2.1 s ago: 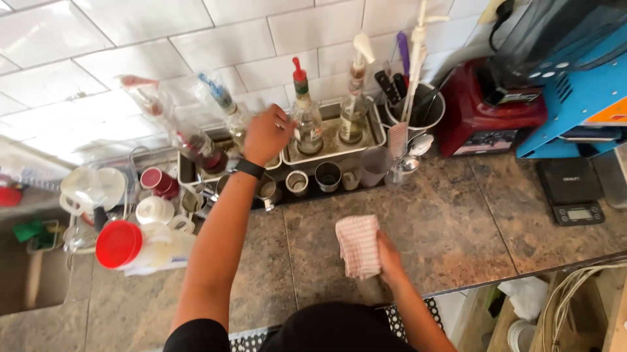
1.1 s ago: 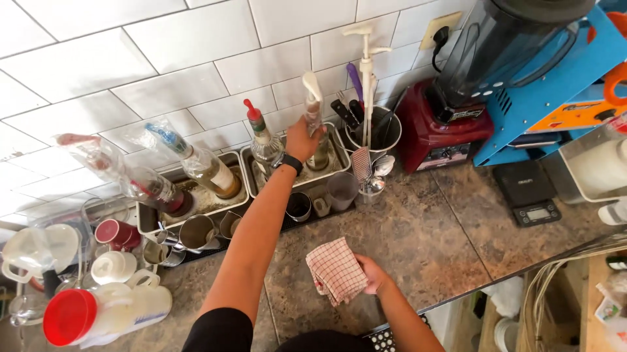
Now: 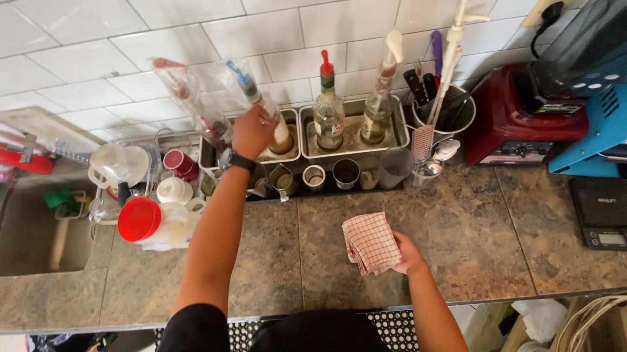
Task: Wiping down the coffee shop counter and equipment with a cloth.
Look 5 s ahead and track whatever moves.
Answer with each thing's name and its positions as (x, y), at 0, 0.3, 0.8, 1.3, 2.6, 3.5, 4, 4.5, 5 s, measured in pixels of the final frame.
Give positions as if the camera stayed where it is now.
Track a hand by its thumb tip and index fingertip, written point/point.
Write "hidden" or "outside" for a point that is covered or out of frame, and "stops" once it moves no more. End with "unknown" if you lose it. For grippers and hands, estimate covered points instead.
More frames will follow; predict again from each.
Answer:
red and white checked cloth: (371, 242) (377, 244) (367, 202) (268, 123) (275, 130) (298, 118) (283, 129) (294, 133) (290, 120)
amber syrup bottle with blue pourer: (269, 119) (271, 116) (265, 115) (255, 113) (264, 107) (277, 108) (276, 109) (282, 107) (274, 112)
left hand: (275, 120)/(266, 120) (270, 111)/(263, 97) (282, 113)/(270, 103) (279, 114)/(272, 97) (278, 110)/(272, 97) (273, 104)/(266, 100) (278, 106)/(270, 102) (279, 110)/(273, 106) (274, 107)/(263, 96)
right hand: (389, 231)/(379, 234) (394, 233)/(384, 235) (388, 184)/(379, 181) (262, 98)/(277, 89) (276, 114)/(282, 111) (285, 86)/(295, 98) (288, 117)/(285, 124) (304, 127)/(299, 133) (295, 117)/(298, 114)

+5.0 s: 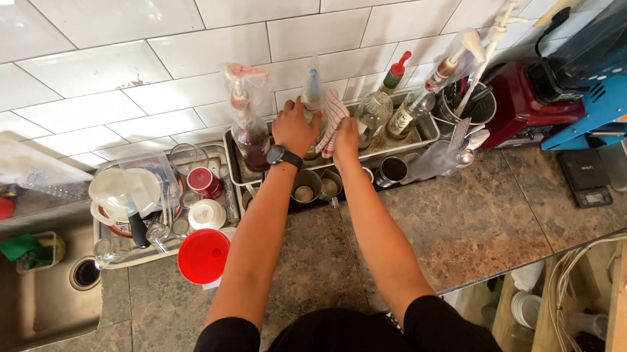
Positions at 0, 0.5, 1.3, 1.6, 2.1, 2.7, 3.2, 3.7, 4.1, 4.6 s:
red and white checked cloth: (331, 122) (322, 121) (322, 122) (321, 128) (336, 164) (350, 223) (266, 288) (266, 289) (333, 249) (330, 247)
plastic pitcher with red funnel: (207, 256) (207, 256) (207, 256) (207, 256) (207, 256) (207, 256) (188, 265) (94, 309) (132, 299) (132, 299)
left hand: (318, 110)/(300, 99) (316, 108)/(292, 97) (314, 106)/(292, 94) (313, 112)/(289, 95) (335, 154)/(311, 132) (231, 233)/(206, 197) (230, 291)/(183, 261) (164, 298)/(123, 301) (210, 310)/(162, 323) (226, 297)/(185, 305)
right hand: (341, 118)/(337, 115) (329, 114)/(336, 110) (324, 104)/(320, 100) (320, 110)/(324, 115) (359, 155)/(359, 140) (357, 225)/(362, 207) (241, 288)/(242, 243) (250, 274)/(252, 275) (343, 222)/(334, 230) (347, 231)/(330, 230)

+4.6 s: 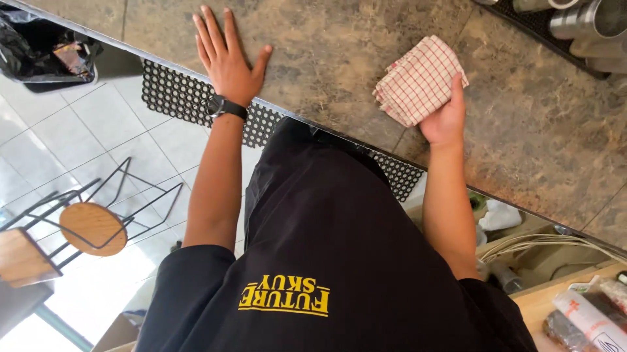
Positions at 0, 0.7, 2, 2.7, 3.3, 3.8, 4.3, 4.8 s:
red and white checked cloth: (419, 81) (368, 95) outside outside outside outside outside outside
left hand: (272, 43)/(226, 11) (356, 89)/(359, 58) outside outside outside outside outside outside
right hand: (459, 77)/(436, 62) (386, 85)/(378, 79) outside outside outside outside outside outside

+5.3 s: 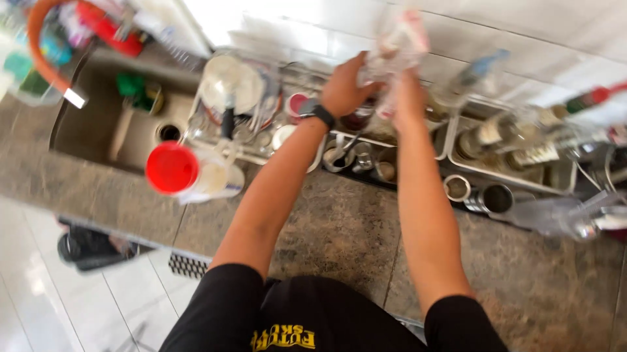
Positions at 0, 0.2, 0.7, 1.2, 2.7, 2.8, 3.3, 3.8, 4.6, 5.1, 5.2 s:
red and white checked cloth: (389, 98) (432, 91) (309, 228) (284, 204) (221, 223) (236, 232) (243, 236) (229, 240) (258, 196) (271, 212) (280, 213)
plastic pitcher with red funnel: (194, 173) (194, 173) (194, 173) (194, 173) (111, 204) (108, 208) (108, 208) (97, 212) (111, 203) (126, 205) (127, 193)
dark red syrup bottle with pink pump: (372, 88) (379, 81) (376, 85) (340, 111) stops
left hand: (380, 85)/(372, 54) (388, 82)/(371, 53) (385, 86)/(372, 52) (251, 219)/(243, 211) (180, 224)/(157, 200) (179, 225)/(159, 205) (179, 227)/(157, 202) (176, 226)/(154, 202) (184, 221)/(165, 194) (197, 229)/(161, 196) (193, 231)/(159, 209)
right hand: (405, 68)/(396, 68) (457, 88)/(459, 52) (296, 260)/(298, 226) (267, 232)/(277, 199) (214, 240)/(216, 216) (222, 246)/(225, 216) (235, 254)/(241, 224) (225, 260)/(222, 237) (245, 209)/(252, 186) (259, 224)/(267, 203) (257, 228)/(276, 205)

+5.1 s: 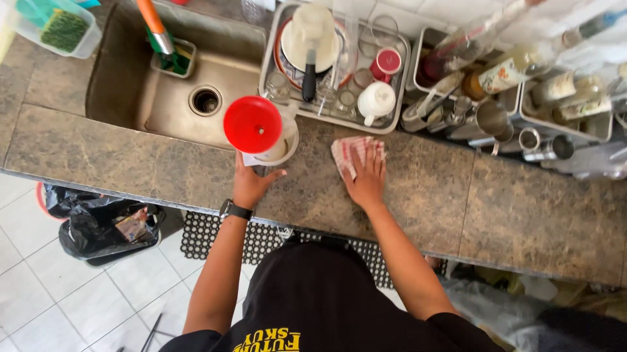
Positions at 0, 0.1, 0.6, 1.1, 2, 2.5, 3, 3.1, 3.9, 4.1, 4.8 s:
red and white checked cloth: (357, 155) (364, 156) (334, 183) (319, 177) (347, 167) (337, 169) (393, 177) (394, 175) (407, 160) (365, 163) (414, 178)
plastic pitcher with red funnel: (263, 131) (265, 118) (265, 118) (265, 118) (265, 118) (265, 118) (272, 106) (283, 104) (283, 96) stops
left hand: (286, 174)/(247, 139) (282, 176)/(246, 153) (359, 205)/(360, 173) (346, 186)/(338, 158) (316, 189)/(305, 166) (295, 170)/(263, 156) (296, 145)/(266, 123) (298, 144)/(277, 123) (308, 179)/(289, 151) (306, 180)/(287, 153) (307, 170)/(292, 142)
right hand: (343, 168)/(351, 147) (340, 173)/(358, 149) (391, 182)/(406, 164) (388, 187)/(404, 170) (320, 185)/(322, 152) (313, 189)/(314, 159) (370, 194)/(379, 167) (372, 190)/(382, 164) (381, 171)/(395, 147) (348, 178)/(351, 149) (392, 182)/(412, 164)

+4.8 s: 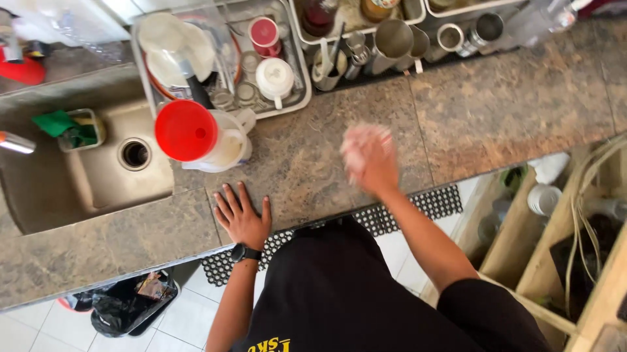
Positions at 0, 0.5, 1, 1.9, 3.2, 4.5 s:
red and white checked cloth: (366, 151) (324, 145) (507, 111) (466, 137) (464, 152) (474, 123)
left hand: (268, 200)/(241, 183) (268, 200)/(240, 182) (285, 194)/(271, 185) (349, 159)/(332, 142) (350, 159)/(335, 140) (346, 157)/(326, 136)
right hand: (350, 164)/(358, 139) (308, 170)/(309, 139) (484, 108)/(514, 95) (450, 161)/(454, 132) (447, 174)/(447, 149) (486, 121)/(469, 100)

